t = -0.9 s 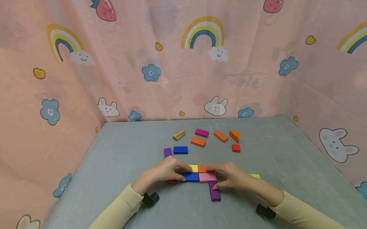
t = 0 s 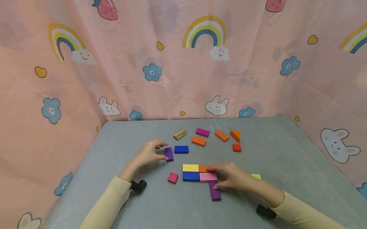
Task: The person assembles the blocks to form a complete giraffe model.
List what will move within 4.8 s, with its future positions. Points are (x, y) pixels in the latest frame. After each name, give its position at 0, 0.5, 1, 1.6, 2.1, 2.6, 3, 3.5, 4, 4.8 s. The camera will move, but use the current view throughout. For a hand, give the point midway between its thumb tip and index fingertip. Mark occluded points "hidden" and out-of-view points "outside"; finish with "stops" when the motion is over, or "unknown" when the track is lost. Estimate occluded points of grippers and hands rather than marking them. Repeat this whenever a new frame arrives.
violet rectangular block: (169, 154) (169, 154) (169, 154) (176, 162) (184, 178) (186, 187) stops
left hand: (174, 151) (174, 154) (174, 154) (181, 162) (188, 177) (191, 186) (191, 188) (188, 189) stops

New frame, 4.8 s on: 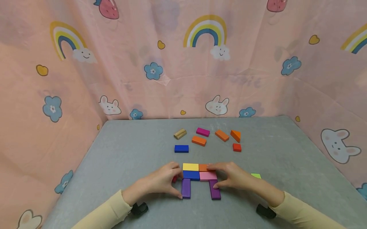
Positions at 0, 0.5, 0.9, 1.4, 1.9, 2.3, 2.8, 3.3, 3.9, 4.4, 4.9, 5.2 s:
pink square block: (174, 179) (174, 179) (174, 179) (174, 179) (173, 177) (173, 177) (175, 183) (178, 195) (183, 202) stops
left hand: (187, 188) (188, 187) (188, 187) (186, 184) (178, 176) (177, 176) (179, 182) (182, 194) (187, 202) stops

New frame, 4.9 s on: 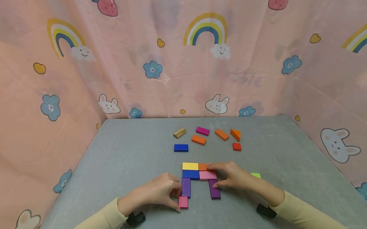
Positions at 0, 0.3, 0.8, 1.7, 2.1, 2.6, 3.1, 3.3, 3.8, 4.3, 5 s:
left hand: (185, 202) (185, 202) (186, 202) (186, 200) (194, 175) (196, 176) stops

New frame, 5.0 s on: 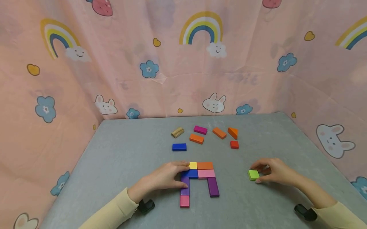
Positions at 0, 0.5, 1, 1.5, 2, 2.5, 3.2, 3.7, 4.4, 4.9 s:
lime green square block: (253, 174) (251, 174) (238, 173) (220, 185) (217, 194) (217, 198) (219, 201) (219, 202) (217, 201) (216, 201)
right hand: (257, 174) (256, 174) (242, 173) (225, 184) (222, 194) (222, 198) (226, 200) stops

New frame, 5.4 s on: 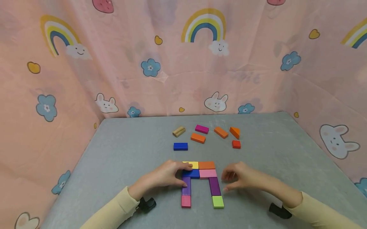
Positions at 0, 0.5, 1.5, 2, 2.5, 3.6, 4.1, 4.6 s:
orange rectangular block: (221, 132) (221, 132) (219, 133) (218, 134) (218, 134) (221, 160) (221, 165) (221, 166)
right hand: (228, 184) (227, 144) (226, 137) (224, 132) (223, 133) (226, 160) (225, 166) (225, 167)

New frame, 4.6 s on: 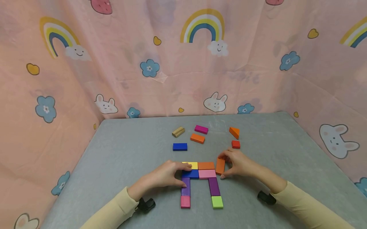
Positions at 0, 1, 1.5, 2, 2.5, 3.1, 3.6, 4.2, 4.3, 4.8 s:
right hand: (224, 167) (219, 144) (215, 128) (212, 128) (212, 130) (213, 131) (207, 129) stops

